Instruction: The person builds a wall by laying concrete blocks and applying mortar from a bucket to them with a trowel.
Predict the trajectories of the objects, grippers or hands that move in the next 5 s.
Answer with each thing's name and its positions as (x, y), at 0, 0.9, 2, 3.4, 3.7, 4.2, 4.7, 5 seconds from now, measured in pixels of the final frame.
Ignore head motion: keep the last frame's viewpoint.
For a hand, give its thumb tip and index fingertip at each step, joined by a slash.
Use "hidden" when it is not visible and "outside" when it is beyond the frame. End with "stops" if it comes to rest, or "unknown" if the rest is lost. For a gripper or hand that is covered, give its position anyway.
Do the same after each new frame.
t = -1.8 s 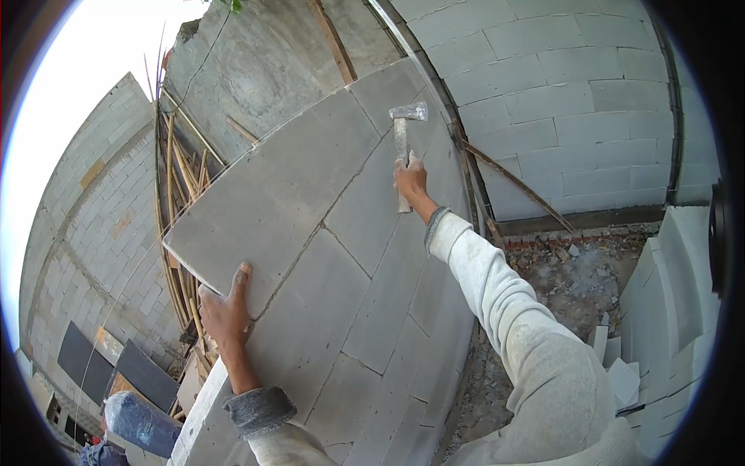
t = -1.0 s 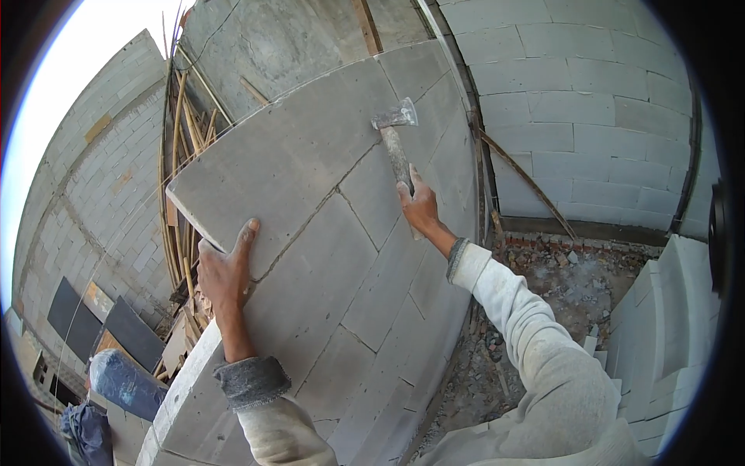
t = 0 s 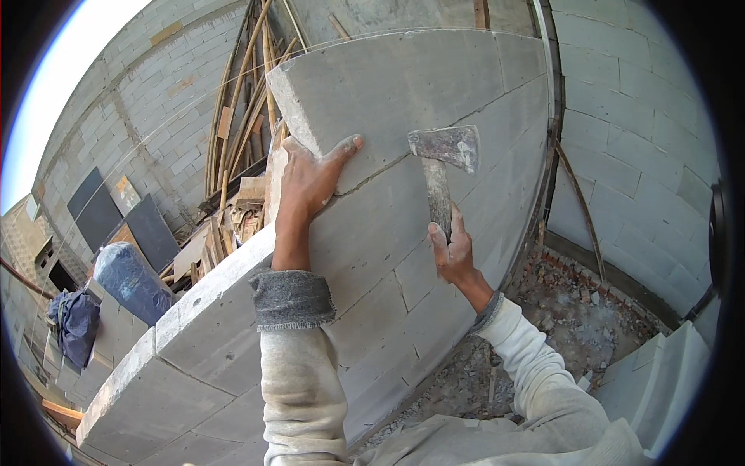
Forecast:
hatchet with wooden handle: (438, 181) (367, 9) (542, 444) hidden hidden hidden hidden hidden
left hand: (358, 144)/(295, 148) (356, 143)/(296, 149) (465, 354)/(445, 312) unknown
right hand: (433, 224)/(446, 197) outside (518, 459)/(530, 461) unknown

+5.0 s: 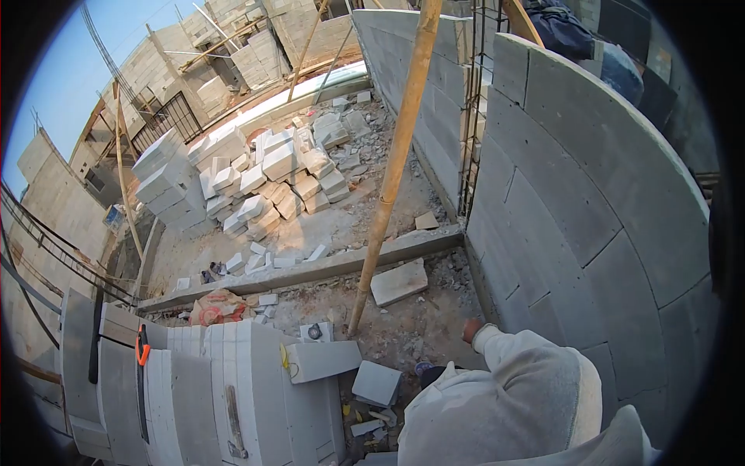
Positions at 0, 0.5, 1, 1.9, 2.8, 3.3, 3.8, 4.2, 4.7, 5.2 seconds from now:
right hand: (461, 335)/(465, 333) (445, 324)/(446, 322) (475, 323)/(477, 319) (457, 321)/(458, 318) (333, 252)/(335, 251) (438, 298)/(451, 296) (428, 298)/(433, 300) (424, 282)/(428, 283) (433, 283)/(436, 285) (449, 294)/(453, 293)

